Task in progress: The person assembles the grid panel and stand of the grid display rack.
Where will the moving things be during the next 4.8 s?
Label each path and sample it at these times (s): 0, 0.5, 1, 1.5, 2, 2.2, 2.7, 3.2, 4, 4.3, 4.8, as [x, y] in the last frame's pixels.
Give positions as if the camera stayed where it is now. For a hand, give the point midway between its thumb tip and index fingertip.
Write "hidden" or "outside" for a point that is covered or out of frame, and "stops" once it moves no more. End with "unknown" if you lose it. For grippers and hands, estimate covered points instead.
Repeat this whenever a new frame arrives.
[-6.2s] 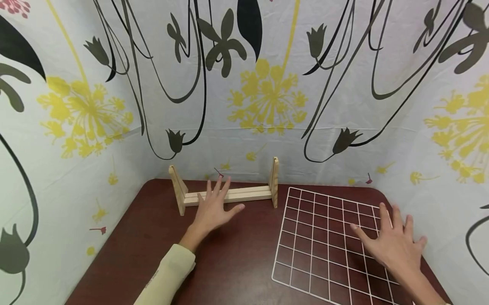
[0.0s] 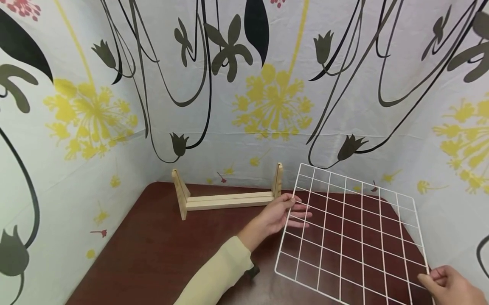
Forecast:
white wire grid panel: [351, 236] [350, 225] [346, 220] [341, 219] [333, 215] [329, 213] [320, 207] [315, 205] [311, 201] stops
left hand: [302, 199] [296, 189] [290, 183] [283, 183] [274, 180] [270, 180] [260, 179] [256, 179] stops

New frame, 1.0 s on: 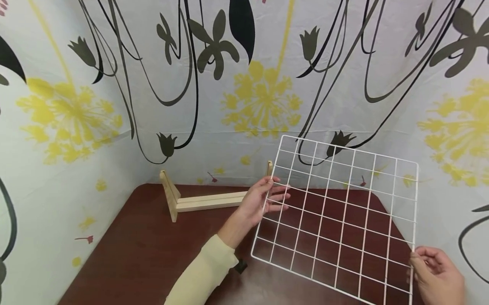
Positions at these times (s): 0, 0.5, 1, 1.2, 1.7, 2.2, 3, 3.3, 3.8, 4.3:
white wire grid panel: [336, 216] [331, 215] [323, 211] [319, 209] [310, 204] [306, 202] [301, 198] stops
left hand: [280, 181] [273, 181] [264, 179] [260, 178] [250, 178] [246, 178] stops
right hand: [416, 253] [413, 250] [413, 246] [409, 242] [396, 235] [390, 233] [386, 224] [391, 217] [347, 202] [308, 186]

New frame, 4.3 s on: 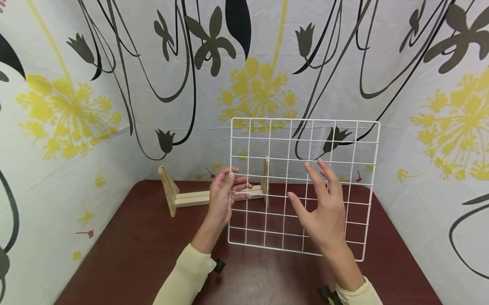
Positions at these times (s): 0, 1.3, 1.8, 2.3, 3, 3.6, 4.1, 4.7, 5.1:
left hand: [241, 172] [241, 172] [241, 173] [241, 173] [194, 160] [147, 161] [157, 165] [166, 169] [171, 168]
right hand: [302, 180] [288, 165] [287, 165] [287, 166] [290, 169] stops

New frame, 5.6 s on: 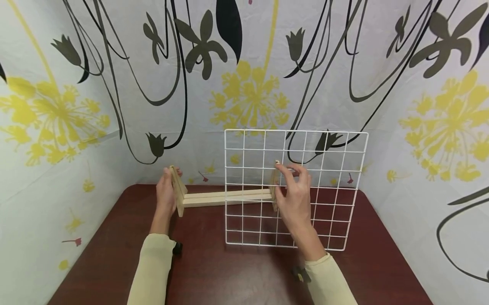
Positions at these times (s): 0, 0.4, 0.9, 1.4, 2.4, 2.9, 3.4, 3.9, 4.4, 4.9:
white wire grid panel: [290, 192] [288, 192] [285, 192] [282, 192] [279, 184] [279, 178] [275, 159] [279, 135] [274, 118] [272, 121]
wooden rack stand: [228, 197] [241, 197] [250, 195] [252, 195] [257, 194] stops
left hand: [176, 169] [192, 165] [202, 163] [205, 162] [213, 163] stops
right hand: [281, 175] [279, 176] [276, 177] [273, 177] [271, 171] [270, 164] [264, 147] [266, 122] [263, 105] [257, 111]

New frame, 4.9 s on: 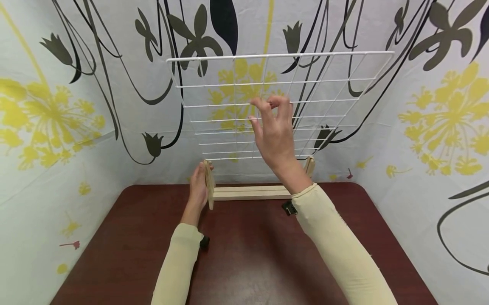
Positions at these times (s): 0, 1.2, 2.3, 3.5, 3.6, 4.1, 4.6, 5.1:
left hand: [210, 163] [209, 162] [200, 131] [198, 110] [198, 110] [200, 107] [203, 105] [204, 109]
right hand: [255, 108] [251, 111] [252, 113] [311, 112] [332, 103] [338, 97] [333, 100] [326, 102]

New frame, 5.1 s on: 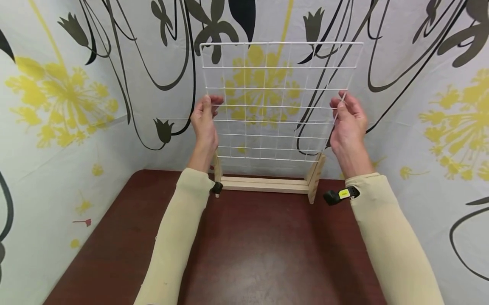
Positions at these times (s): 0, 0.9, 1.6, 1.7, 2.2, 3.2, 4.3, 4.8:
white wire grid panel: [274, 108] [273, 113] [272, 114] [272, 115] [273, 117] [271, 121] [270, 130] [270, 132]
left hand: [216, 97] [218, 101] [218, 103] [218, 104] [219, 106] [218, 110] [219, 120] [220, 124]
right hand: [343, 96] [339, 100] [338, 103] [339, 104] [338, 107] [336, 112] [332, 122] [332, 125]

